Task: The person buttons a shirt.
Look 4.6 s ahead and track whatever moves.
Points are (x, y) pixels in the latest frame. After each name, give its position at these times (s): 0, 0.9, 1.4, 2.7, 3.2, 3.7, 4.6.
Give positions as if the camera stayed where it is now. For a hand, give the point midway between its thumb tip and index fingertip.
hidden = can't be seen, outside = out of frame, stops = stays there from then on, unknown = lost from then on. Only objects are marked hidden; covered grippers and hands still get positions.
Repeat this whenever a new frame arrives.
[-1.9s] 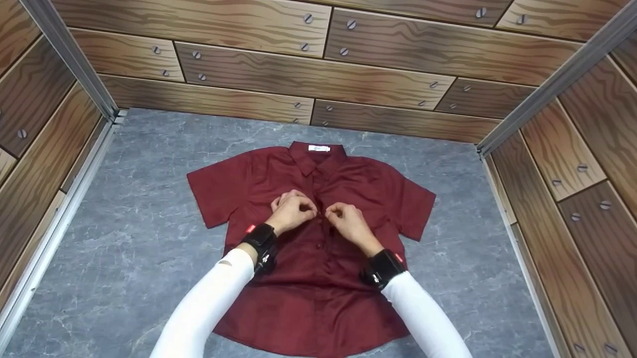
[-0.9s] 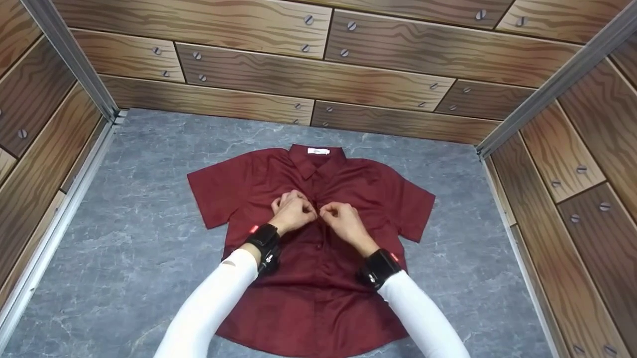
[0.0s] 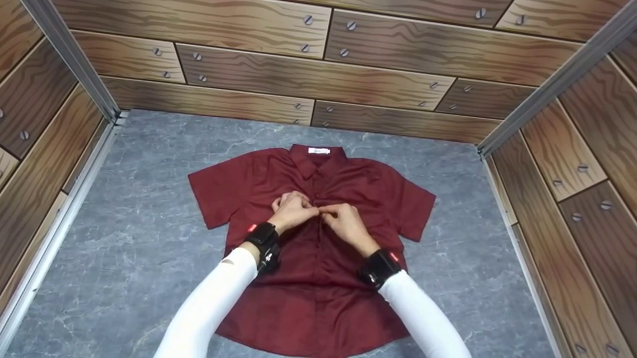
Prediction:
left hand: (325, 219) (324, 219) (323, 220) (322, 205) (304, 202) (304, 195) (308, 221)

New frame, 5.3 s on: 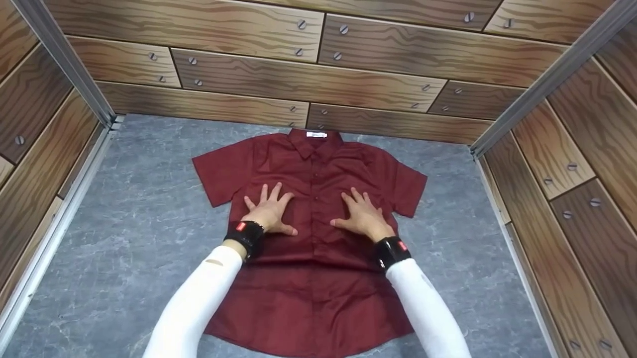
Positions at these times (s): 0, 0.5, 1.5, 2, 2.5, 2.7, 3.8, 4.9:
left hand: (306, 218) (306, 218) (325, 229) (325, 232) (325, 229) (324, 225) (325, 220) (324, 227)
right hand: (346, 211) (327, 223) (337, 228) (333, 229) (334, 224) (332, 227) (328, 223) (335, 227)

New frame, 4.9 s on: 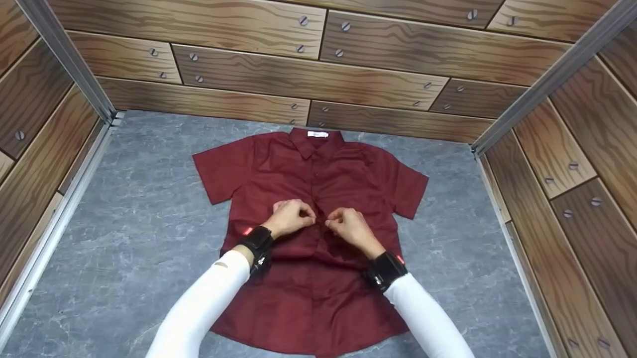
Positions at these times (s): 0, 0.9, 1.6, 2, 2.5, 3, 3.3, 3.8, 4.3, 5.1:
left hand: (324, 224) (324, 229) (323, 225) (322, 224) (324, 219) (324, 222) (321, 220) (323, 223) (328, 212) (275, 194)
right hand: (336, 225) (330, 224) (328, 221) (330, 219) (332, 221) (332, 221) (330, 222) (329, 230) (335, 225) (388, 215)

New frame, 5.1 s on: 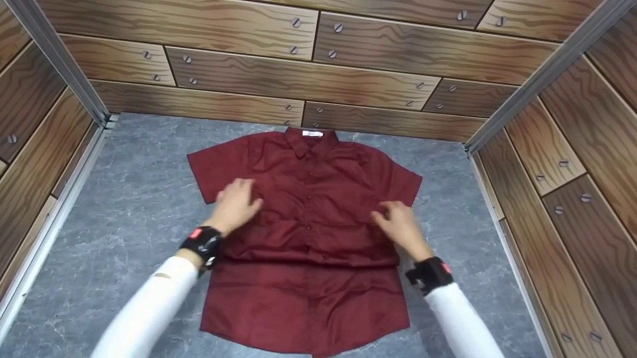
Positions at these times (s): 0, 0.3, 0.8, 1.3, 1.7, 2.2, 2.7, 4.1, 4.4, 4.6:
dark red short-sleeved shirt: (308, 231) (308, 231) (308, 232) (310, 223) (310, 223) (310, 215) (309, 212) (309, 225) stops
left hand: (270, 195) (238, 212) (245, 227) (238, 210) (242, 208) (243, 187) (247, 185) (293, 234) (299, 222) (309, 214)
right hand: (382, 214) (400, 237) (397, 240) (409, 219) (407, 216) (403, 195) (393, 189) unknown

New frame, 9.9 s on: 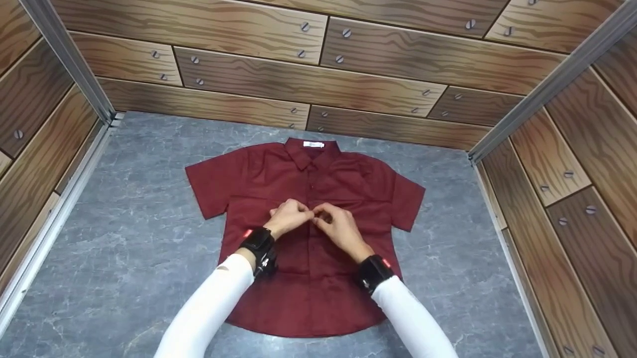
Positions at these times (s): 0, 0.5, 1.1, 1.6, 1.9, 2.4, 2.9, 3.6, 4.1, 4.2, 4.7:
left hand: (321, 221) (320, 219) (320, 219) (321, 221) (320, 221) (320, 219) (322, 220) (321, 218) (319, 240) (320, 247) (315, 256)
right hand: (323, 220) (329, 218) (328, 222) (329, 224) (328, 221) (328, 220) (329, 220) (324, 224) (335, 246) (334, 253) (341, 235)

